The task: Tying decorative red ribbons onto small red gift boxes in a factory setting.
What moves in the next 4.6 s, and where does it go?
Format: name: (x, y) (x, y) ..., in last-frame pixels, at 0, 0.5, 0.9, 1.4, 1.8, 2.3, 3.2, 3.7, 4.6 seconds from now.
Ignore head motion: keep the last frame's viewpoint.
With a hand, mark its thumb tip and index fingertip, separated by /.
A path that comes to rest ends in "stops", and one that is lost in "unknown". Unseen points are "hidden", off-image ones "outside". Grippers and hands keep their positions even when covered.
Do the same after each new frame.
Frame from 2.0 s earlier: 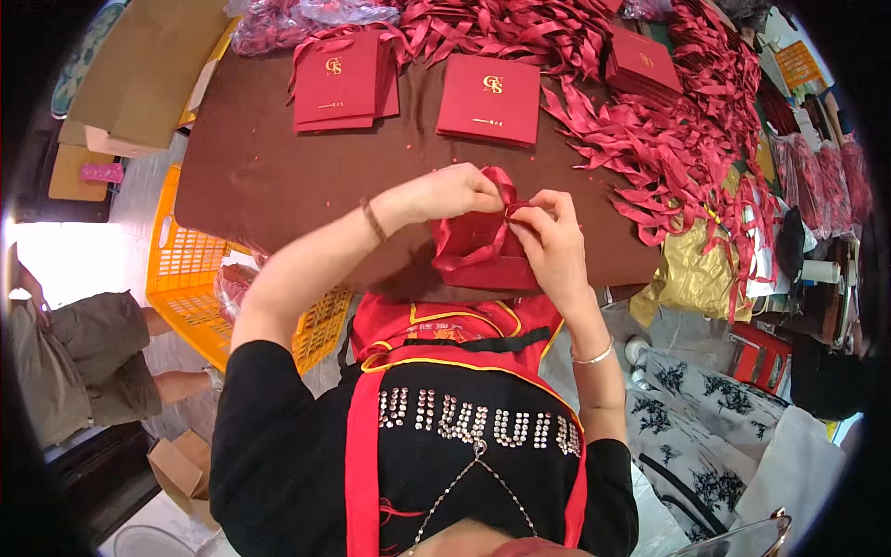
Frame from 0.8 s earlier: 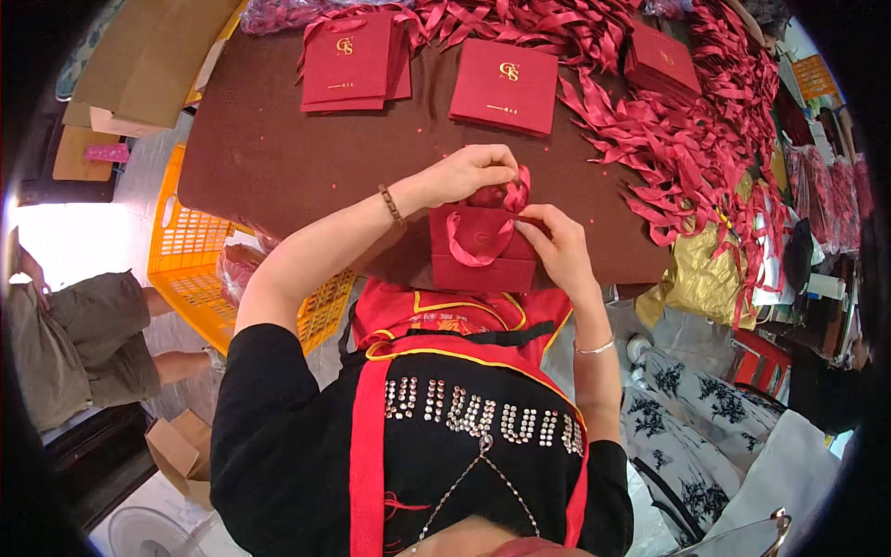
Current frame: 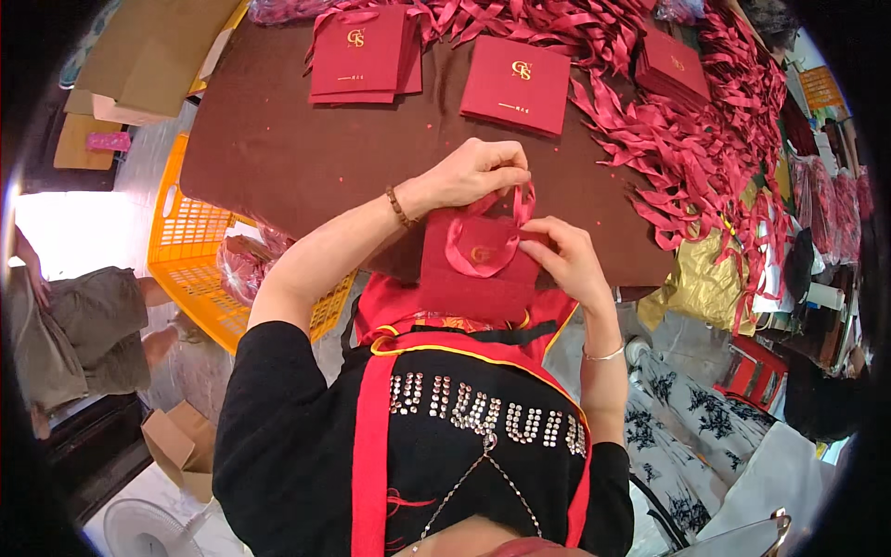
red paper gift bag: (480, 265) (475, 277) (478, 271) (499, 243) (495, 206) (296, 74) (331, 89) stops
red satin ribbon: (518, 212) (497, 169) (507, 161) (490, 173) (516, 150) (276, 21) (324, 53) stops
red paper gift bag: (517, 85) (517, 85) (517, 85) (517, 85) (517, 85) (517, 85) (520, 83) (501, 148) (492, 152)
left hand: (524, 175)/(519, 182) (496, 114)/(496, 121) (510, 110)/(501, 106) (463, 70)/(474, 58) (453, 231)/(461, 196) (270, 112)/(263, 89) (479, 119)/(468, 89) (504, 183)/(508, 161) (619, 142)/(627, 136)
right hand: (523, 243)/(524, 228) (521, 255)/(517, 236) (525, 249)/(523, 223) (546, 234)/(543, 218) (551, 201)/(552, 184) (554, 193)/(551, 178) (543, 142)/(560, 115) (538, 189)/(547, 175) (550, 214)/(550, 205)

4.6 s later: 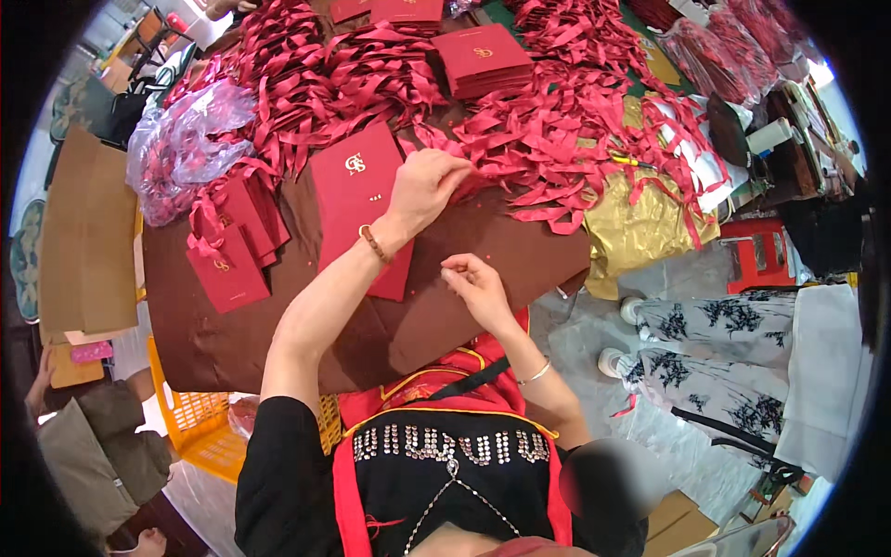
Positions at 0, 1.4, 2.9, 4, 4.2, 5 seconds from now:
red paper gift bag: (368, 253) (377, 245) (397, 303) (398, 313) stops
red satin ribbon: (452, 160) (285, 319) (298, 316) (297, 316) (299, 315) (304, 312)
left hand: (459, 176)/(463, 165) (354, 304)/(349, 299) (361, 270)/(359, 269) (358, 280)/(354, 282) (362, 280)/(356, 283) (366, 277)/(361, 281)
right hand: (444, 274)/(442, 265) (382, 216)/(382, 193) (390, 267)/(387, 256) (388, 274)/(382, 267) (388, 276)/(382, 268) (390, 283)/(383, 269)

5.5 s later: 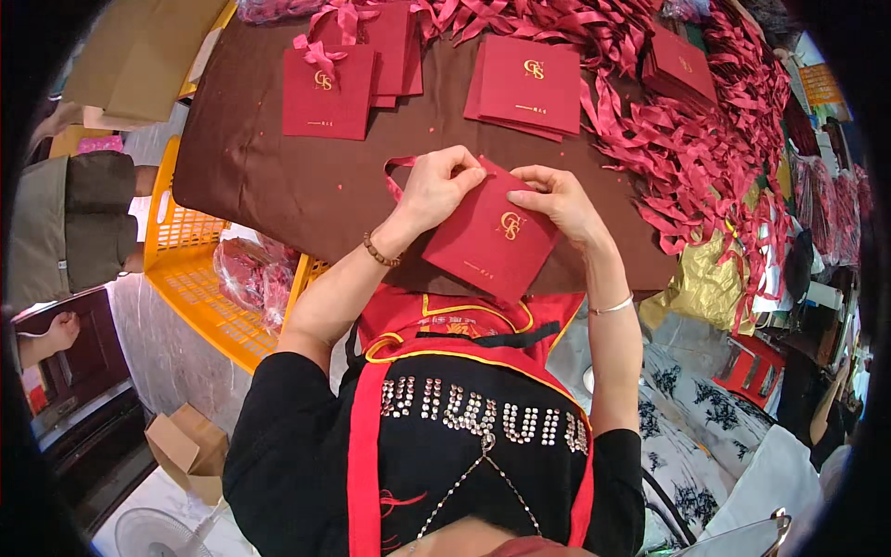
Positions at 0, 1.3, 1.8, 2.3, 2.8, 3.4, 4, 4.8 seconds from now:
red paper gift bag: (496, 231) (498, 241) (502, 243) (510, 238) (499, 226) (498, 242) (515, 228) (625, 198)
red satin ribbon: (397, 175) (487, 171) (492, 184) (475, 193) (446, 196) (452, 195) (529, 159) (589, 159)
left hand: (483, 173)/(476, 175) (478, 177)/(471, 178) (490, 187)/(486, 182) (499, 178)/(498, 175) (483, 179)/(516, 162) (498, 169)/(514, 148) (503, 167)/(501, 165) (508, 185)/(535, 167)
right hand: (511, 197)/(506, 180) (496, 194)/(492, 177) (506, 198)/(498, 180) (514, 195)/(509, 184) (493, 192)/(493, 194) (490, 221)/(486, 205) (517, 190)/(522, 175) (669, 208)/(672, 198)

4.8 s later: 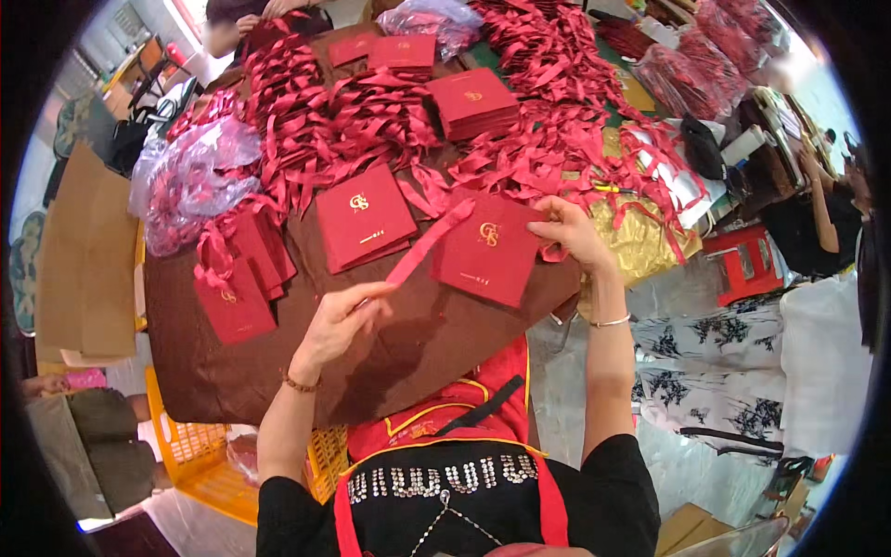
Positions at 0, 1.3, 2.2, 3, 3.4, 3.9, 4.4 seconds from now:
red paper gift bag: (487, 248) (416, 324) (412, 328) (410, 328) (421, 344) stops
red satin ribbon: (425, 248) (373, 296) (372, 296) (385, 338) (400, 335) (407, 329) (417, 268)
left hand: (377, 309)/(389, 283) (416, 299)/(411, 297) (423, 304)/(418, 305) (401, 282)/(395, 287) (411, 298)/(413, 297) (414, 282)/(412, 289) (392, 214)/(394, 218)
right hand: (527, 227)/(527, 215) (440, 299)/(450, 293) (441, 297)/(440, 293) (423, 297)/(421, 280) (421, 304)/(415, 291) (422, 296)/(419, 285) (440, 308)/(435, 293)

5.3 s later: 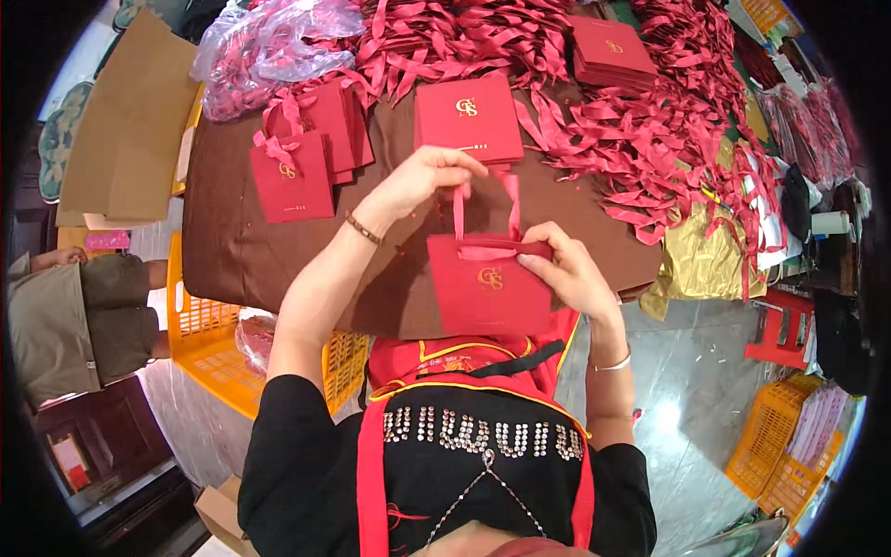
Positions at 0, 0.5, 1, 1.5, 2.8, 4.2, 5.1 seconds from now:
red paper gift bag: (490, 285) (480, 287) (499, 231) (478, 237) (486, 237) (485, 256) (481, 269)
red satin ribbon: (487, 188) (516, 197) (558, 202) (514, 177) (428, 184) (441, 192) (448, 195)
red satin ribbon: hidden hidden hidden (584, 152) (424, 259) (414, 329) (419, 331)
left hand: (475, 177)/(490, 178) (513, 171)/(518, 173) (484, 217)/(508, 190) (440, 250)/(442, 221) (413, 254)/(422, 230) (450, 235)/(449, 229) (457, 227)/(453, 225)
right hand: (525, 256)/(527, 243) (520, 272)/(526, 255) (550, 236)/(568, 220) (584, 163)/(588, 147) (423, 296)/(419, 285) (487, 223)/(495, 209) (492, 221)/(486, 222)

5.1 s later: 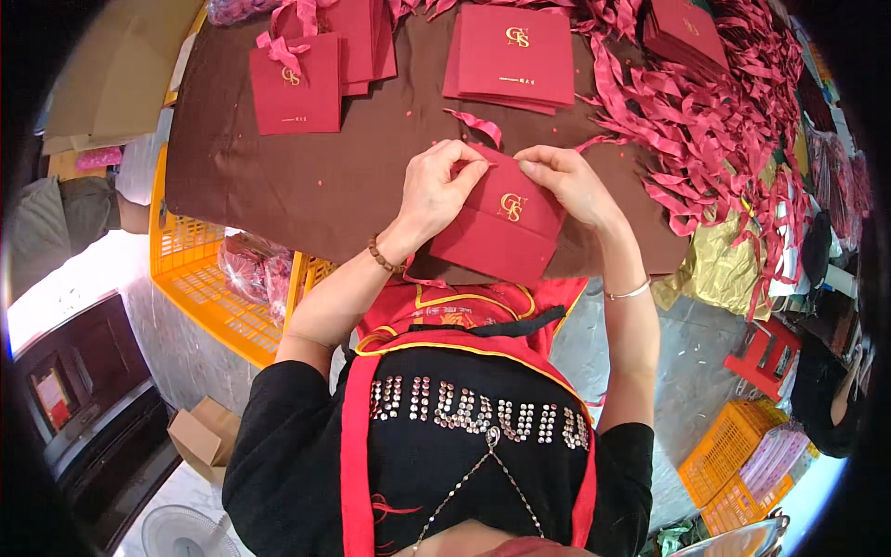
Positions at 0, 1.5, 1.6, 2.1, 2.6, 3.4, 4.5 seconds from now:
red paper gift bag: (501, 217) (493, 234) (493, 233) (496, 232) (496, 237) (482, 249) (497, 224)
red satin ribbon: (477, 127) (477, 140) (478, 139) (483, 138) (484, 142) (542, 160) (456, 162)
red satin ribbon: (418, 276) (410, 274) (410, 273) (420, 282) (405, 216) (421, 208) (466, 213)
left hand: (481, 165)/(476, 162) (478, 179)/(478, 172) (480, 179)/(478, 174) (481, 181)/(478, 179) (481, 191)/(483, 187) (443, 169)/(448, 161) (483, 116)/(482, 122)
right hand: (522, 166)/(513, 165) (503, 193)/(496, 181) (503, 195)/(497, 181) (506, 196)/(501, 176) (508, 200)/(505, 176) (474, 201)/(461, 187) (497, 204)/(494, 190)

